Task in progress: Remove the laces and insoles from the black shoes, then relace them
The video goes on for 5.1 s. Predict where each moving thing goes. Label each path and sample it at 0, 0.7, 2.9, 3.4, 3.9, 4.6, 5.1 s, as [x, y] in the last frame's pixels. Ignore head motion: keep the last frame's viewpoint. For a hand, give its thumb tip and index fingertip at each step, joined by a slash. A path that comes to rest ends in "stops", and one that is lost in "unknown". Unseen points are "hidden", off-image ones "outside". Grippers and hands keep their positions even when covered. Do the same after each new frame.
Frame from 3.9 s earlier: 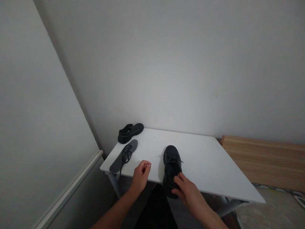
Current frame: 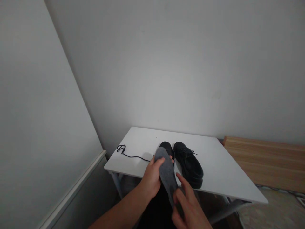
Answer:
black shoe: [166, 148] [165, 164] [166, 160] [167, 161] [165, 165] [155, 161] [155, 161]
gray insole: [167, 174] [190, 164] hidden hidden hidden hidden hidden
black shoelace: [132, 156] [132, 156] [132, 156] [132, 156] [132, 156] [124, 155] [138, 130]
left hand: [164, 158]/[166, 154] [166, 153]/[166, 153] [160, 168]/[162, 161] [166, 184]/[167, 171] [171, 188]/[168, 175] [119, 147]/[119, 151] [91, 140]/[94, 144]
right hand: [178, 208]/[173, 202] [192, 169]/[198, 179] [162, 169]/[166, 169] [172, 171]/[169, 170] [168, 160]/[166, 163] [138, 159]/[139, 158] unknown

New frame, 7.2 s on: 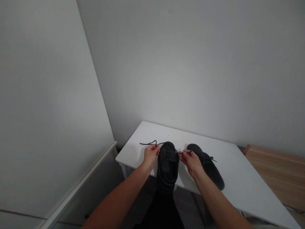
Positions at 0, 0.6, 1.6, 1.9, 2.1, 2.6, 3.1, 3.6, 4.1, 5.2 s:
black shoelace: [155, 144] [154, 145] [157, 145] [158, 146] [157, 145] [154, 145] [154, 145] [165, 144] [165, 143] [196, 146]
left hand: [161, 147]/[160, 147] [164, 150]/[163, 151] [165, 149]/[164, 153] [166, 153]/[167, 156] [164, 152]/[166, 156] [164, 154]/[165, 156] [164, 153]/[165, 154] [163, 148]/[165, 142] [163, 139]/[166, 137] [170, 144]/[168, 142]
right hand: [181, 151]/[185, 152] [180, 152]/[184, 156] [179, 152]/[180, 157] unknown

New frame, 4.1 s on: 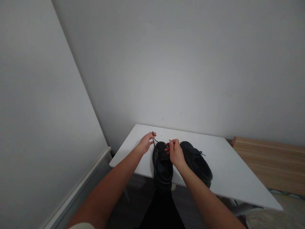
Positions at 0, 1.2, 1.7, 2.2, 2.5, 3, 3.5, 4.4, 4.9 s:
black shoelace: [156, 142] [175, 141] [170, 139] [175, 145] [178, 169] [178, 163] [171, 133] [165, 151] [167, 131]
left hand: [154, 139]/[157, 137] [163, 144]/[160, 141] unknown
right hand: [171, 141]/[170, 144] [184, 125]/[176, 124] [172, 131]/[165, 128] [181, 129]/[177, 130] [183, 139]/[181, 142] [182, 137]/[181, 141] [176, 105]/[173, 107] [199, 135]/[192, 139] [179, 98]/[179, 101]

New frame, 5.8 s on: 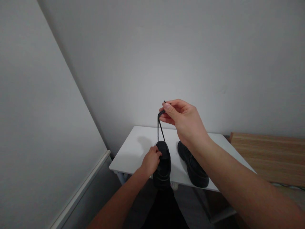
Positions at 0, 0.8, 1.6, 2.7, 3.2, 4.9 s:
black shoelace: [160, 128] [164, 130] [150, 156] [159, 152] [157, 153] hidden
left hand: [159, 160]/[162, 158] [166, 119]/[165, 116] [143, 144]/[145, 144] [154, 152]/[155, 153] [155, 153]/[157, 152] [165, 146]/[162, 146]
right hand: [161, 104]/[163, 107] [166, 102]/[173, 106] [175, 150]/[172, 152] [170, 154]/[166, 153] [164, 148]/[161, 147] unknown

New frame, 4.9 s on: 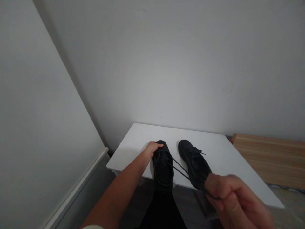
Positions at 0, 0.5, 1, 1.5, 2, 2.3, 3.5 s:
black shoelace: hidden [176, 140] [176, 137] [166, 151] [163, 152] [163, 153] [161, 152]
left hand: [165, 145]/[163, 145] [159, 134]/[160, 129] [155, 127]/[154, 122] [149, 152]/[152, 149] [154, 156]/[155, 156] stops

